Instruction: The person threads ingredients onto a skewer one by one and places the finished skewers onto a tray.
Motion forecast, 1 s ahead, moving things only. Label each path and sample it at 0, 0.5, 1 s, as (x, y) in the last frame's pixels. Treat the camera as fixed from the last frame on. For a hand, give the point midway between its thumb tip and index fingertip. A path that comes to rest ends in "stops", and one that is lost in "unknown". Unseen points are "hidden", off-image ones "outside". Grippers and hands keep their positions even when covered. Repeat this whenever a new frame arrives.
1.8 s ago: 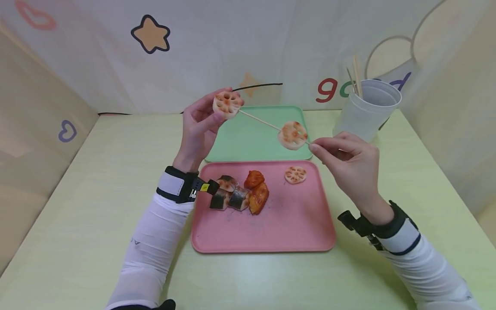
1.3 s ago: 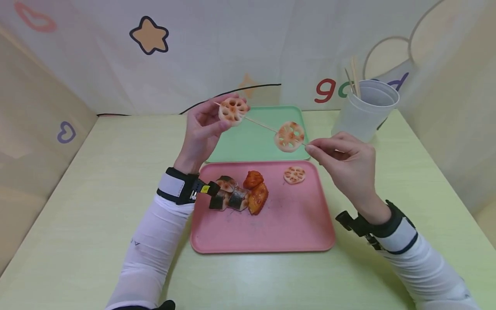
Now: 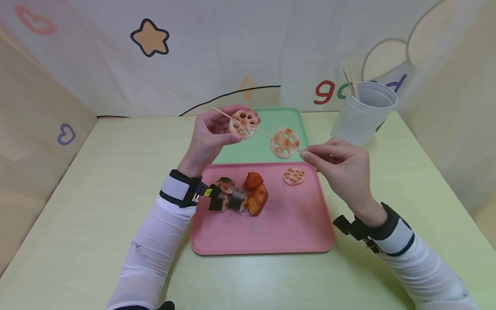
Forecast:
wooden skewer: (257, 131) (254, 129) (267, 123)
lotus root slice: (284, 143) (281, 144) (293, 137)
lotus root slice: (243, 124) (258, 132) (271, 126)
left hand: (247, 127) (258, 133) (273, 136)

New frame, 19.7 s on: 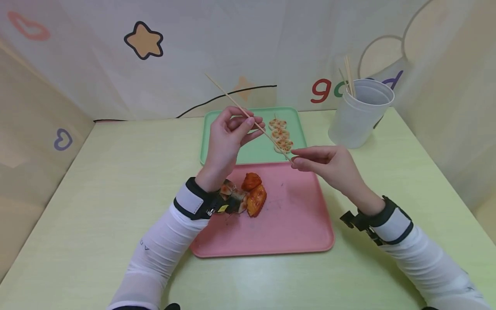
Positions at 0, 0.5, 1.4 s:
wooden skewer: (249, 117) (250, 118) (268, 113)
left hand: (256, 120) (259, 122) (259, 136)
right hand: (296, 158) (292, 162) (309, 151)

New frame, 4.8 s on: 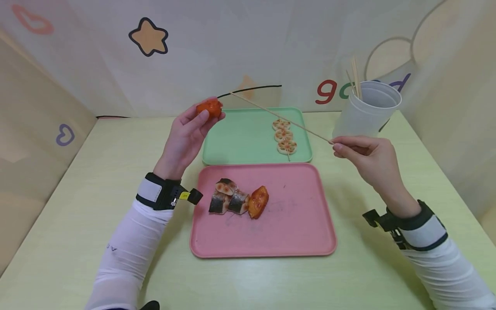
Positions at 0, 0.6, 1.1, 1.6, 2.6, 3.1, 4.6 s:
wooden skewer: (282, 118) (275, 122) (274, 124) (274, 123) (273, 126) (274, 124) (273, 129)
round orange-red chicken piece: (209, 108) (207, 96) (207, 98) (207, 98) (208, 98) (207, 98) (216, 107)
left hand: (217, 109) (212, 100) (213, 101) (212, 101) (212, 101) (211, 100) (221, 108)

